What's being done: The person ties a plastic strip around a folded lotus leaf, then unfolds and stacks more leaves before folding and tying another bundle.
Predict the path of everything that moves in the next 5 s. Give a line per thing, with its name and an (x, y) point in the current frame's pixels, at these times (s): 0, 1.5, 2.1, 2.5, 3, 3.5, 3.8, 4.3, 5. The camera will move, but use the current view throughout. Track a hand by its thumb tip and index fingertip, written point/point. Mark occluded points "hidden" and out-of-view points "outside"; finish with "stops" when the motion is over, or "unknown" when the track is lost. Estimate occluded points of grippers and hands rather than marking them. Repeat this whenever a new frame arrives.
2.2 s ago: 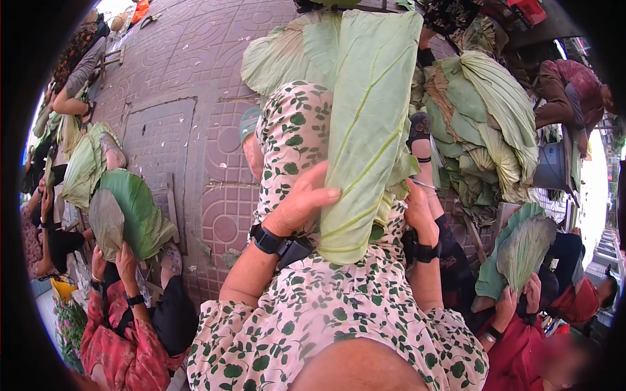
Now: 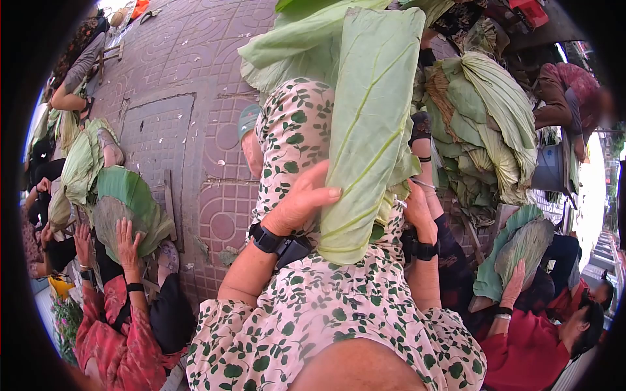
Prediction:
large green lotus leaf stack: (371, 138) (371, 138) (364, 131) (368, 126) (343, 118) (339, 121) (347, 103) (346, 110) (353, 122)
white plastic strip: (422, 183) (422, 184) (425, 182) (433, 187) (437, 192) (439, 191) hidden hidden hidden
left hand: (337, 191)/(350, 163) (337, 190)/(350, 163) (339, 193)/(352, 163) (341, 194)/(351, 162) (316, 188)/(332, 155) (315, 192)/(333, 160) (315, 182)/(334, 155) (300, 162)/(323, 144) (309, 180)/(302, 145)
right hand: (401, 189)/(397, 181) (396, 188)/(396, 182) (397, 187)/(395, 179) (405, 188)/(403, 178) (398, 199)/(400, 173) (389, 190)/(393, 167) (408, 186)/(422, 162) (413, 177)/(428, 150) (401, 195)/(423, 159)

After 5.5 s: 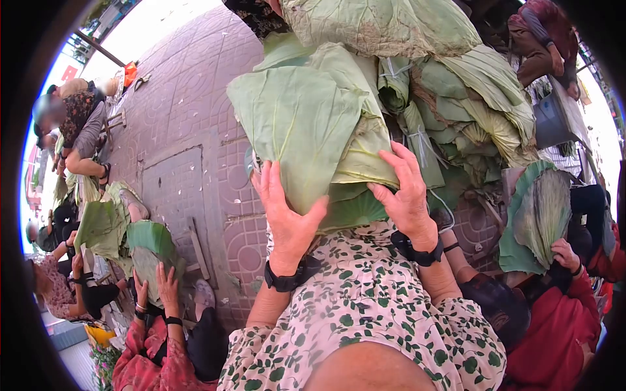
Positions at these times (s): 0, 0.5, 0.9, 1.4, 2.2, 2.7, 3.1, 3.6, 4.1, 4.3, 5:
large green lotus leaf stack: (315, 135) (313, 135) (321, 143) (305, 138) (319, 139) (322, 141) (324, 133) (327, 133) (501, 97) (535, 92) (340, 29)
white plastic strip: (443, 205) (439, 212) (436, 207) (432, 205) hidden hidden hidden hidden (383, 158) hidden hidden
left hand: (317, 200)/(274, 163) (300, 199)/(261, 169) (261, 206)/(249, 180) (267, 201)/(268, 187) (273, 196)/(280, 187) (270, 193)/(281, 183) (264, 191)/(272, 179) (263, 203)/(274, 185) (275, 202)/(277, 178) (265, 213)/(267, 189) (260, 196)/(263, 183)
right hand: (377, 187)/(386, 151) (381, 170)/(388, 143) (404, 159)/(397, 145) (369, 179)/(387, 146) (402, 154)/(397, 142) (405, 158)/(395, 146) (379, 167)/(380, 144) (406, 157)/(399, 142) (529, 133)/(525, 122) (564, 133)/(560, 125) (341, 84)/(334, 61)

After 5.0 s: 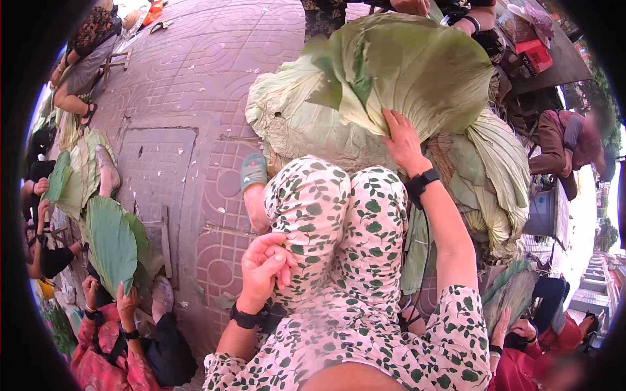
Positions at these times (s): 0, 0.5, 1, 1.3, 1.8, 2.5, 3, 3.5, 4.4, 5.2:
large green lotus leaf stack: (406, 76) (360, 110) stops
rolled lotus leaf bundle: (416, 239) (416, 239) (416, 239) (416, 239) (436, 220) (427, 222) (490, 237) (408, 369) (362, 364) (375, 352)
white plastic strip: hidden hidden hidden hidden (425, 203) (419, 204) (485, 187) (364, 215) (359, 220) (370, 226)
left hand: (280, 254)/(283, 237) (279, 250)/(284, 235) (281, 248)/(286, 233) (280, 247)/(284, 233) (283, 244)/(287, 229) (283, 243)/(288, 229) (281, 247)/(289, 234) (342, 283)/(332, 230) (340, 290)/(351, 252) (339, 279)/(336, 238)
right hand: (386, 140)/(391, 114) (384, 185)/(382, 176) (400, 173)/(404, 168) (382, 181)/(378, 173) (425, 235)/(436, 229) (410, 249)/(422, 242) (449, 225)/(466, 208) (396, 228)/(401, 200) (394, 237)/(400, 205) (381, 261)/(379, 245)

